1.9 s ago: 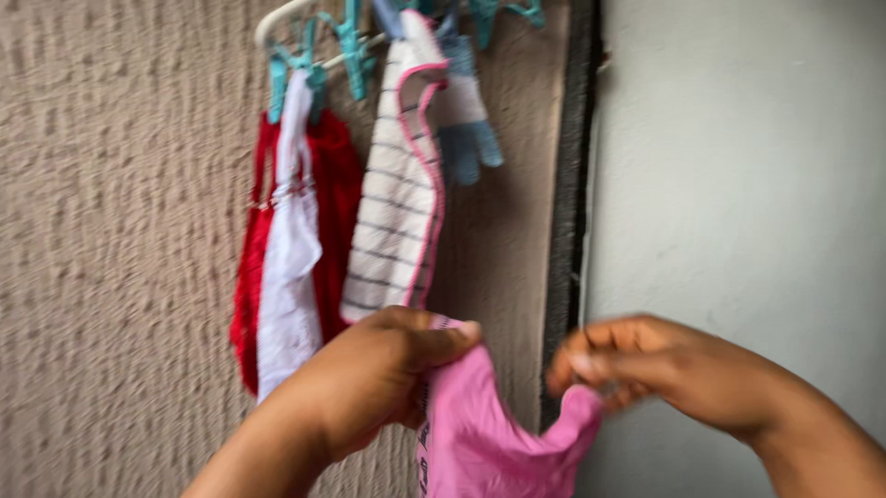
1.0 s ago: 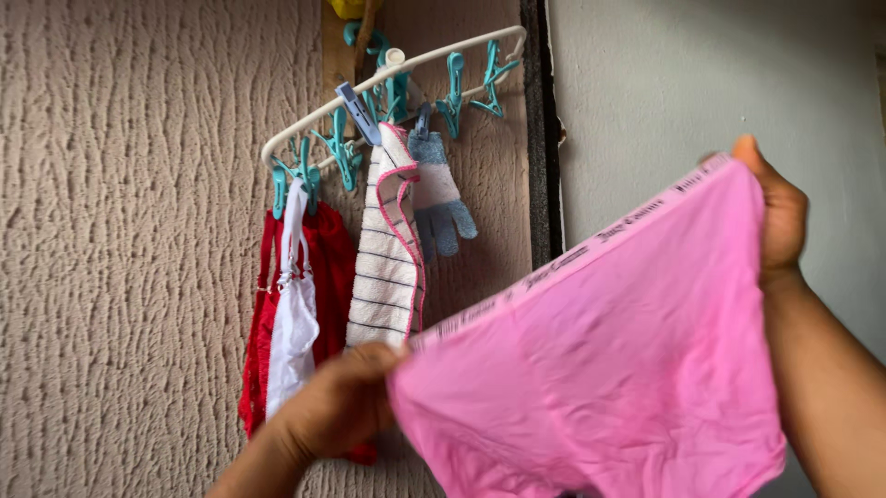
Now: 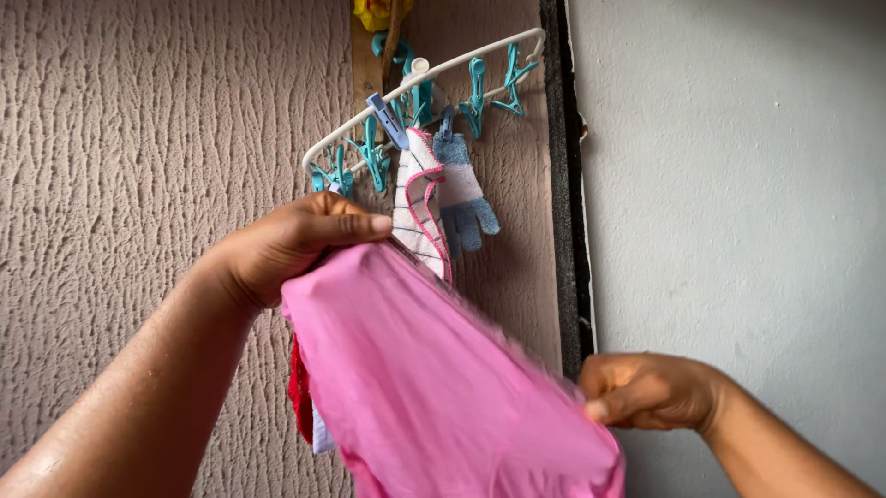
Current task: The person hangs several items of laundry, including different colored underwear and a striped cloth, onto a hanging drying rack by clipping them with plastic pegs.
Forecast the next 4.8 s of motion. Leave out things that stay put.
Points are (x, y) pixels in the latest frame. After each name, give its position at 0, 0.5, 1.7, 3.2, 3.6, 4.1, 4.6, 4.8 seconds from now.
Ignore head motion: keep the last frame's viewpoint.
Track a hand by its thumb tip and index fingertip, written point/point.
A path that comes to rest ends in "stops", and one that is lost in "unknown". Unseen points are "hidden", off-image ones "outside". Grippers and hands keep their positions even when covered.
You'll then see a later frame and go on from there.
pink underwear: (443, 394) (517, 403) (507, 384) (447, 377) (319, 345) (451, 387) (402, 394) (371, 403)
left hand: (382, 218)/(369, 253) (332, 395)/(325, 414) (262, 285)/(276, 304) (416, 185)/(430, 216) (286, 43)/(304, 83) (289, 279)/(287, 292) (145, 206)/(174, 212) (118, 201)/(146, 205)
right hand: (598, 408)/(621, 434) (701, 252)/(682, 295) (703, 244)/(701, 283) (537, 365)/(500, 394) (553, 468)/(494, 467) (584, 301)/(600, 328) (612, 334)/(647, 359) (612, 364)/(627, 382)

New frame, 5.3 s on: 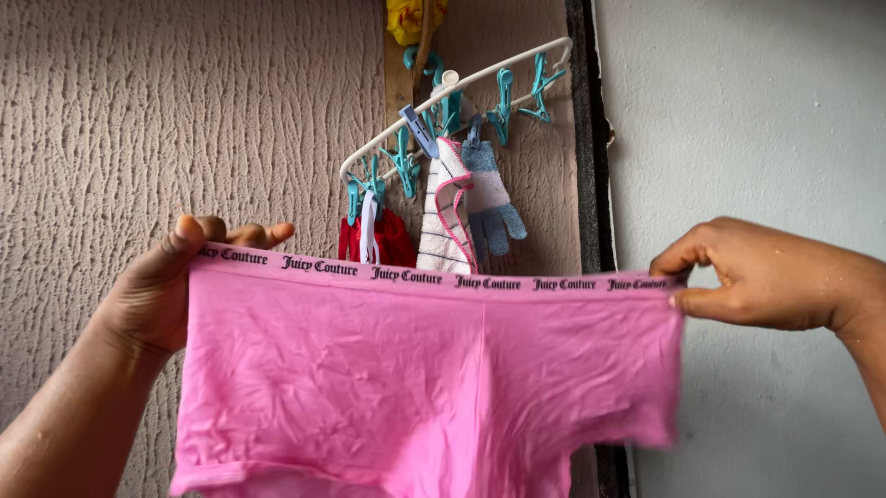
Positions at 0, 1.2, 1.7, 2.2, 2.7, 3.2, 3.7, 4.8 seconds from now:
pink underwear: (429, 373) (503, 432) (471, 421) (452, 449) (520, 411) (514, 402) (551, 402) (461, 326)
left hand: (178, 230)/(204, 240) (364, 358)/(398, 364) (391, 325)/(432, 334) (363, 326)/(337, 362) (329, 440)/(314, 442) (307, 291)/(316, 331) (337, 329)/(322, 340) (192, 228)/(190, 221)
right hand: (656, 313)/(668, 313) (634, 369)/(648, 398) (629, 396)/(648, 415) (706, 432)/(721, 422) (695, 368)/(729, 365) (692, 318)/(715, 347) (773, 250)/(769, 291) (701, 211)/(699, 207)

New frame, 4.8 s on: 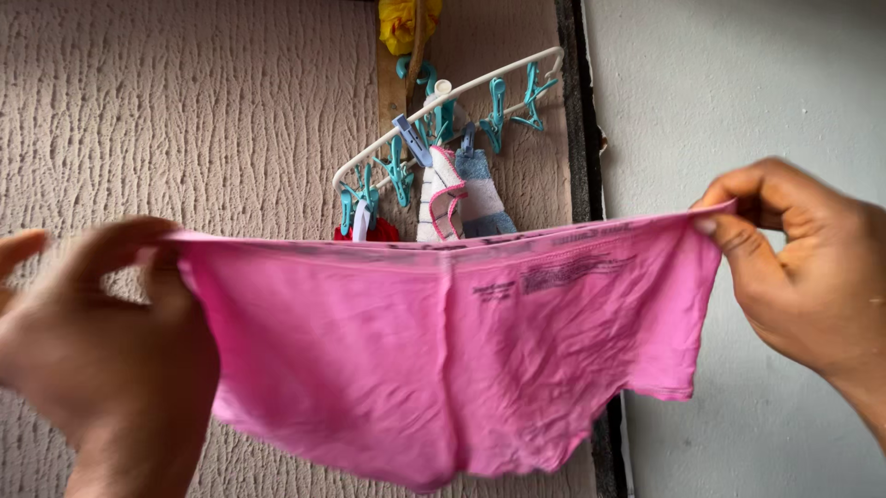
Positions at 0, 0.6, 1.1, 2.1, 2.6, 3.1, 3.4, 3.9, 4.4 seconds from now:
pink underwear: (450, 346) (517, 419) (560, 442) (578, 398) (565, 354) (558, 313) (525, 289) (435, 274) (426, 268)
left hand: (175, 249)/(174, 241) (470, 304)/(474, 294) (511, 368)/(500, 314) (536, 345)/(520, 371) (540, 256)/(526, 275) (530, 211)/(517, 226) (506, 189)/(493, 199) (428, 167)/(412, 172) (415, 170)/(402, 179)
right hand: (689, 227)/(686, 223) (513, 288)/(510, 275) (527, 355)/(501, 344) (620, 300)/(621, 311) (574, 277)/(568, 284) (568, 212)/(562, 239) (542, 176)/(534, 200) (456, 132)/(445, 145) (414, 150)/(409, 169)

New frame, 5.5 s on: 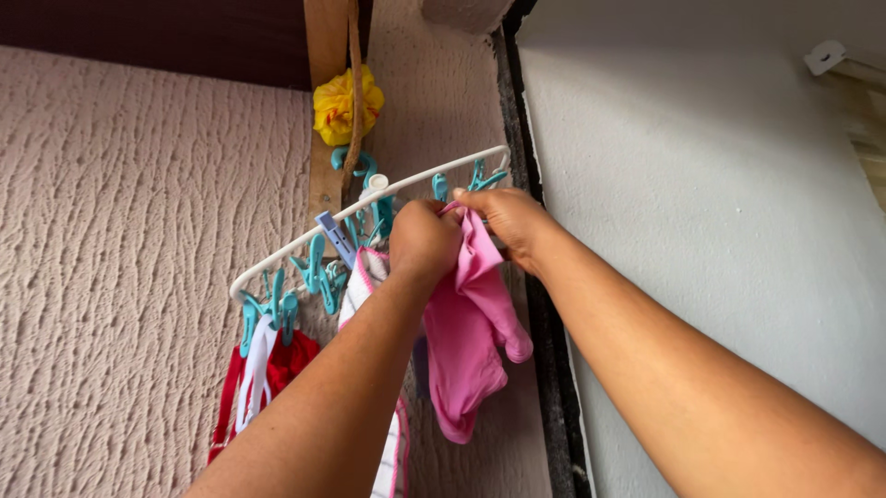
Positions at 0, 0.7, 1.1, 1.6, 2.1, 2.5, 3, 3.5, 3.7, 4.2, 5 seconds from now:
pink underwear: (471, 318) (439, 333) (442, 314) (431, 322) (439, 295) (439, 312) (442, 308) (435, 346) stops
white drying rack with teal pegs: (378, 216) (378, 216) (378, 216) (378, 216) (378, 216) (378, 216) (378, 216) (378, 216) (375, 209) (345, 203) (343, 212)
teal plastic peg: (440, 188) (448, 188) (450, 181) (441, 194) (439, 179) (425, 206) stops
left hand: (462, 210)/(451, 214) (456, 217)/(443, 226) (445, 214)/(428, 217) (424, 205)/(414, 218) (430, 196)/(422, 204) (431, 203)/(422, 207) (422, 220)/(417, 216) (315, 207)/(308, 170) (270, 271)/(271, 258) (208, 196)/(230, 196) (222, 222)/(207, 196)
right hand: (459, 193)/(451, 210) (441, 163)/(443, 177) (443, 170)/(446, 180) (439, 177)/(449, 190) (433, 177)/(439, 197) (443, 207)/(450, 196) (451, 208)/(456, 209) (514, 241)/(519, 235) (521, 204)/(530, 157) (490, 222)/(487, 212) (486, 256)/(494, 203)

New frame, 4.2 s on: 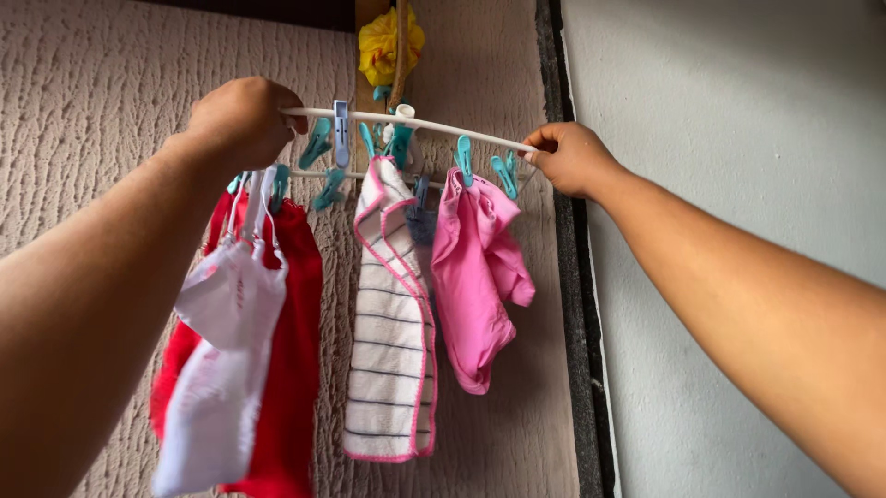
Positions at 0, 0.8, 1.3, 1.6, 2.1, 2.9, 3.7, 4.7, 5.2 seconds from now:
left hand: (285, 130)/(301, 131) (300, 152)/(285, 130) (310, 180)/(291, 135) (343, 321)/(346, 265) outside unknown
right hand: (529, 158)/(526, 149) (527, 187)/(536, 138) (530, 297)/(544, 248) (483, 369)/(491, 314) outside unknown

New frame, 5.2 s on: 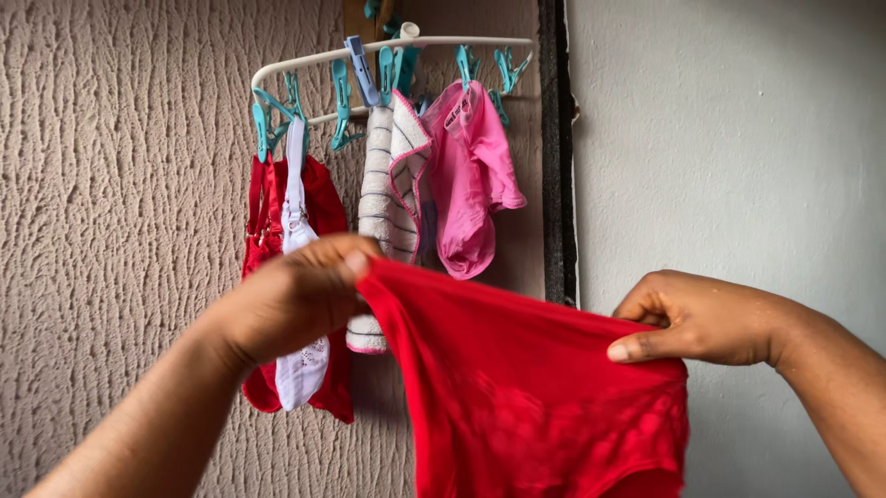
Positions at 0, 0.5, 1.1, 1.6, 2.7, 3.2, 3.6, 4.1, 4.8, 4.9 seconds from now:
red underwear: (540, 394) (493, 343) (481, 372) (511, 363) (580, 299) (591, 288) (497, 272) (451, 273) (368, 267) (362, 267)
left hand: (365, 261)/(375, 280) (328, 232)/(316, 246) (356, 285)/(346, 301) (362, 281)/(364, 292) (535, 191)/(552, 182) (580, 211)/(554, 219) (485, 186)/(475, 195) (436, 193)/(424, 194) (353, 178)/(337, 183) (342, 173)/(328, 177)
right hand: (609, 358)/(627, 371) (635, 257)/(643, 257) (616, 295)/(625, 297) (635, 248)/(630, 260) (609, 218)/(582, 230) (579, 197)/(570, 199) (501, 182)/(490, 184) (477, 181)/(468, 187) (397, 179)/(384, 165) (385, 162)/(376, 155)

